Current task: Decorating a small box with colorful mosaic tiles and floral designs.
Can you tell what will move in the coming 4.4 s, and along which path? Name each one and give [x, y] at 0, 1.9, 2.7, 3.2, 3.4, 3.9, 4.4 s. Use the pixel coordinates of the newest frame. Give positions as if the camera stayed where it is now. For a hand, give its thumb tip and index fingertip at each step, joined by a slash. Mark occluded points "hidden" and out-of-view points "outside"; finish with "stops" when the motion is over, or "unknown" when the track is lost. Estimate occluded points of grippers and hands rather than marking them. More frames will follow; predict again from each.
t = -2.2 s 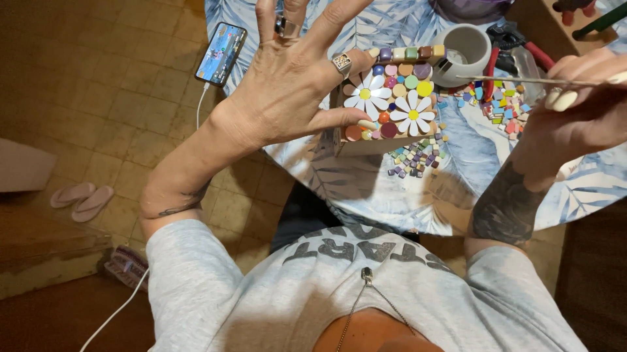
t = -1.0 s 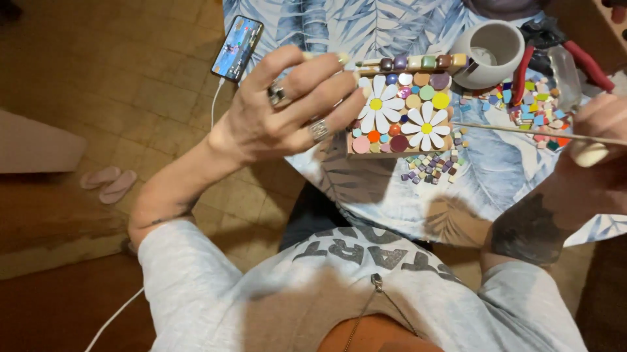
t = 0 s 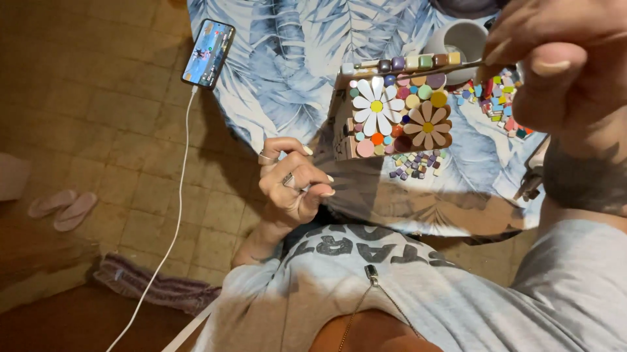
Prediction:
thin wooden stick: [475, 65] [441, 38] [503, 241] [509, 117] [510, 94] [469, 116] [469, 116]
left hand: [326, 191]/[325, 181] [295, 205]/[314, 190] [397, 243]/[391, 210] [387, 266]/[370, 246] [363, 270]/[306, 242] [312, 137]/[354, 70] [277, 158]/[292, 104]
right hand: [551, 54]/[505, 49] [487, 16]/[461, 18] [583, 285]/[498, 246] [576, 150]/[561, 158] [515, 78]/[501, 100] [520, 34]/[527, 49] [508, 30]/[508, 31]

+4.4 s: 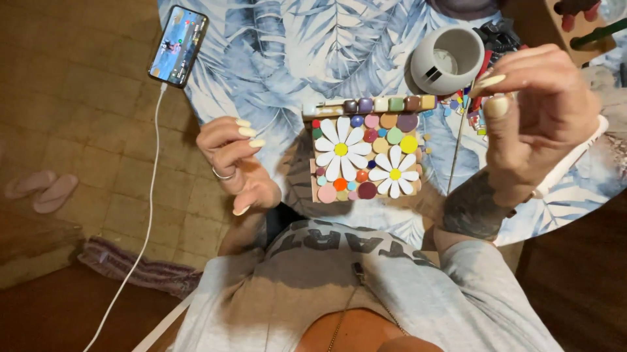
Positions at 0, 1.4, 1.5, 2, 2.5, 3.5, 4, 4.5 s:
left hand: [236, 209]/[256, 143] [316, 254]/[321, 133] [332, 254]/[335, 117] [346, 228]/[352, 102] [282, 97]/[362, 79] [239, 133]/[360, 105] [238, 130]/[357, 106] [234, 135]/[356, 98]
right hand: [496, 87]/[497, 83] [512, 170]/[462, 113] [515, 173]/[463, 114] [494, 171]/[445, 114] [501, 163]/[449, 112] [425, 213]/[392, 123] [381, 220]/[372, 125] [377, 227]/[367, 130]

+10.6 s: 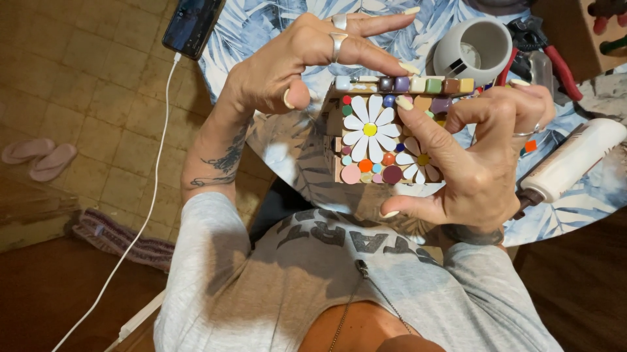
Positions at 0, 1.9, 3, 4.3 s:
left hand: [287, 98]/[398, 72] [270, 132]/[271, 150] [288, 128]/[302, 153] [294, 124]/[297, 147]
right hand: [385, 219]/[408, 106] [586, 119]/[569, 109] [473, 166]/[470, 176] [441, 173]/[445, 171]

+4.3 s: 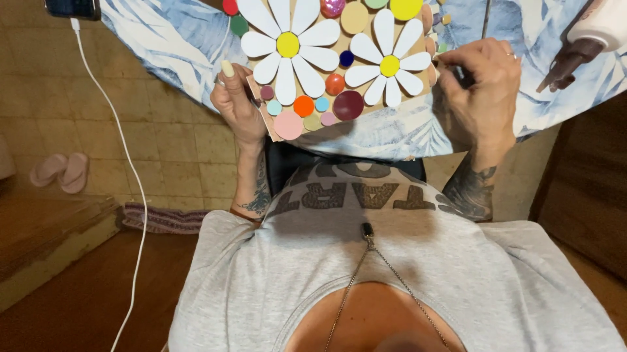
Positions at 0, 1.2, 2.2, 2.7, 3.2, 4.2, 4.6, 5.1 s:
small purple square tile: hidden hidden [527, 12] outside outside outside outside outside
left hand: [226, 70]/[247, 96] [224, 71]/[252, 98] [222, 80]/[255, 103] [215, 79]/[251, 101] [232, 236]/[265, 178] [98, 99]/[151, 74] [97, 96]/[154, 79] [110, 103]/[166, 86]
right hand: [440, 63]/[446, 58] [415, 88]/[443, 67] [518, 11]/[556, 8] outside [381, 175]/[354, 162] outside outside outside

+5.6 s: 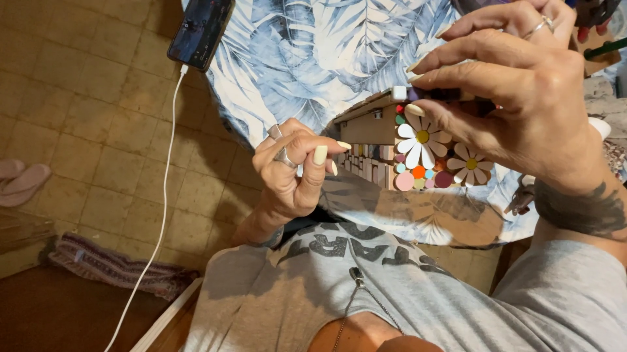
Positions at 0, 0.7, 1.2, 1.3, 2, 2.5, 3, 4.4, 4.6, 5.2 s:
left hand: [320, 148]/[342, 148] [318, 147]/[341, 147] [315, 146]/[337, 146] [315, 145]/[337, 145] [313, 144]/[335, 146] [314, 145]/[336, 145] [358, 184]/[357, 103] [378, 202]/[383, 107] [380, 205]/[387, 106] [385, 206]/[386, 112]
right hand: [409, 94]/[418, 82] [408, 101]/[414, 83] [411, 95]/[416, 82] [414, 94]/[418, 82] [410, 96]/[413, 81] [415, 98]/[415, 85] [419, 122]/[421, 71] [429, 161]/[406, 86] [481, 107]/[472, 71] [469, 178]/[484, 184]

